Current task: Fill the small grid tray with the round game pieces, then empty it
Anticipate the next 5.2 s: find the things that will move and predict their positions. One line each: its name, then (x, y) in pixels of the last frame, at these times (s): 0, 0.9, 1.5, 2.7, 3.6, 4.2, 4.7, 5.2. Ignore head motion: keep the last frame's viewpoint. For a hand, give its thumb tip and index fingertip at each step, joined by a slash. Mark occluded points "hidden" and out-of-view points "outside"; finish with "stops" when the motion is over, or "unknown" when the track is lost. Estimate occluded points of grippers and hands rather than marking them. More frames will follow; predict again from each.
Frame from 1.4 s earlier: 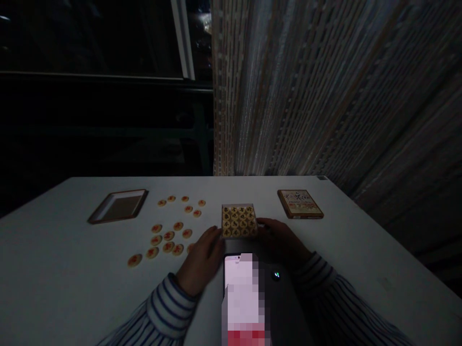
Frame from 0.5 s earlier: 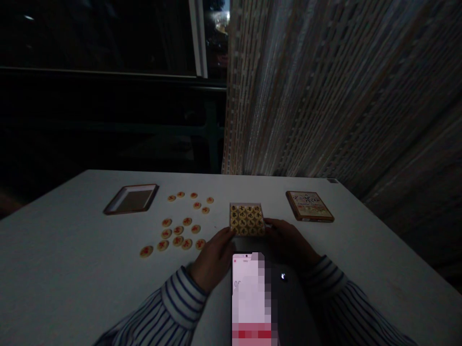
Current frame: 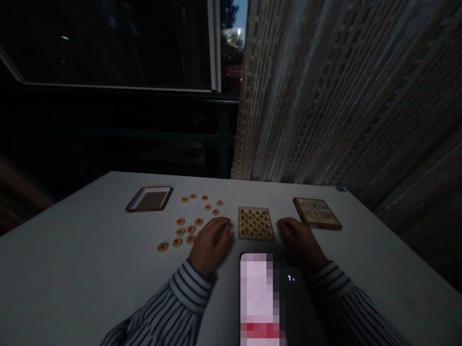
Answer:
round wooden game piece with red character: (211, 243) (211, 243) hidden (211, 233) (217, 232) (220, 231) (218, 229) (218, 226)
left hand: (228, 229)/(231, 221) (204, 227)/(206, 220) (212, 242)/(216, 232) (213, 237)/(215, 228) (220, 237)/(220, 228) (218, 230)/(219, 228) (217, 227)/(216, 226) (215, 227)/(215, 224)
right hand: (282, 225)/(277, 224) (225, 218)/(222, 219) (228, 227)/(224, 228) (228, 229)/(224, 232) (223, 230)/(221, 230) (225, 229)/(221, 228) (226, 228)/(222, 226) (224, 232)/(221, 224)

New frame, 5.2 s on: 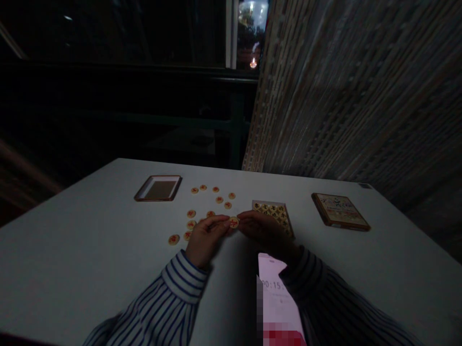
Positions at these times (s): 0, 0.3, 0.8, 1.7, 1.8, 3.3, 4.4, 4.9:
round wooden game piece with red character: (234, 222) (235, 224) (236, 226) (236, 224) (236, 224) (284, 213) (291, 225) (291, 228)
left hand: (231, 223)/(229, 219) (232, 224)/(232, 219) (232, 223)/(232, 221) (232, 223)/(232, 219) (233, 223)/(233, 220) (258, 228)/(261, 223) stops
right hand: (240, 229)/(237, 220) (241, 225)/(238, 220) (242, 226)/(238, 223) (239, 232)/(234, 222) (240, 231)/(234, 222) (285, 219)/(279, 210) (291, 235)/(286, 230) (291, 235)/(287, 231)

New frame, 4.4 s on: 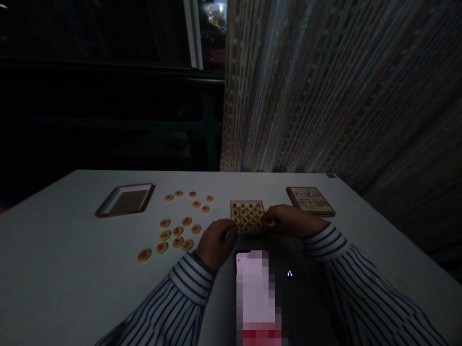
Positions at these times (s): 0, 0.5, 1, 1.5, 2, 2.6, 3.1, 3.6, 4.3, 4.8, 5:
left hand: (234, 229)/(239, 226) (234, 231)/(239, 226) (234, 231)/(239, 226) (235, 230)/(238, 227) (234, 230)/(238, 227) (235, 231)/(238, 227) (235, 231)/(238, 227) (234, 230)/(238, 226) (233, 227)/(237, 224) (223, 223)/(227, 221) (207, 220)/(211, 217)
right hand: (267, 230)/(263, 226) (267, 230)/(264, 227) (268, 231)/(261, 226) (269, 230)/(263, 228) (269, 231)/(262, 226) (268, 230)/(265, 228) (267, 230)/(264, 224) (273, 215)/(271, 218) (264, 212)/(262, 214) (247, 243)/(250, 249) (247, 244)/(249, 249)

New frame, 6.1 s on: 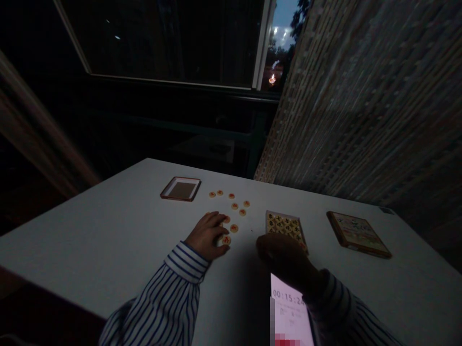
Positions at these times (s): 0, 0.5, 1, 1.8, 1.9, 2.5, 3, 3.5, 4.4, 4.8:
round wooden game piece with red character: (226, 240) (226, 239) (226, 239) (230, 231) (230, 231) (240, 230) (251, 231) (270, 229) (281, 231) (281, 231)
left hand: (226, 248)/(228, 234) (224, 246)/(227, 234) (224, 244)/(228, 235) (229, 234)/(233, 224) (229, 234)/(233, 223) (239, 235)/(242, 225) (248, 234)/(253, 225) (269, 233)/(271, 224) (278, 236)/(280, 228) (279, 236)/(281, 228)
right hand: (264, 247)/(266, 254) (262, 248)/(265, 255) (262, 249)/(264, 255) (261, 251)/(263, 255) (261, 251)/(263, 255) (265, 240)/(265, 244) (271, 233)/(269, 234) (291, 225)/(287, 226) (289, 232)/(285, 231) (286, 232)/(282, 230)

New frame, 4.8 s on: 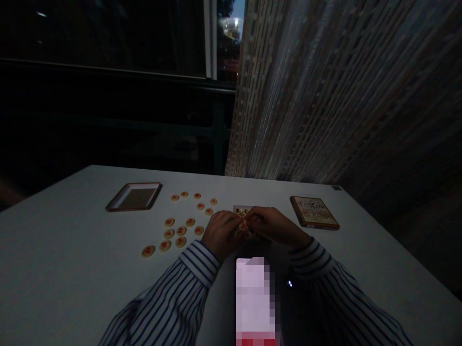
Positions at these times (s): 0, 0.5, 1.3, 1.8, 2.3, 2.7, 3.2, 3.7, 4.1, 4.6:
round wooden game piece with red character: (243, 225) (245, 222) (242, 222) (247, 221) (255, 226) (257, 229) (258, 233) stops
left hand: (243, 230)/(245, 222) (239, 224)/(244, 217) (238, 220)/(240, 217) (232, 217)/(233, 216) (233, 220)/(235, 219) stops
right hand: (249, 225)/(246, 224) (250, 222)/(247, 220) (243, 225)/(239, 218) (248, 226)/(246, 218) (258, 228)/(258, 227) (258, 231)/(260, 231) (260, 234)/(262, 234) stops

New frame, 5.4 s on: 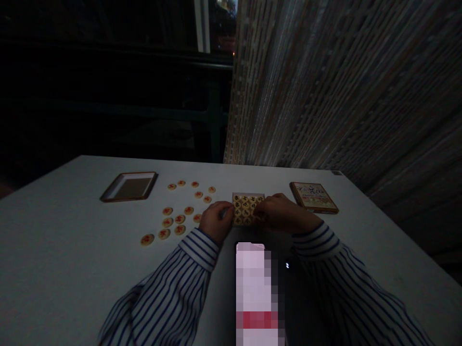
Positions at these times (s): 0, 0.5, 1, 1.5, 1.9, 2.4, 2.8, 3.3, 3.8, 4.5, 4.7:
left hand: (232, 208)/(234, 208) (232, 208)/(234, 208) (234, 210)/(236, 207) (233, 209)/(236, 207) (232, 208)/(234, 206) (224, 207)/(226, 203) (192, 203)/(194, 199) (155, 201)/(159, 197) (135, 200)/(142, 195) (167, 215)/(166, 212) (174, 222)/(171, 218)
right hand: (259, 221)/(261, 220) (264, 200)/(266, 203) (264, 192)/(264, 193) (261, 197)/(258, 193) (259, 209)/(256, 205) (253, 217)/(250, 212) (254, 215)/(252, 211) (255, 213)/(252, 209) (216, 208)/(211, 202) (206, 217)/(201, 214) (206, 218)/(201, 216)

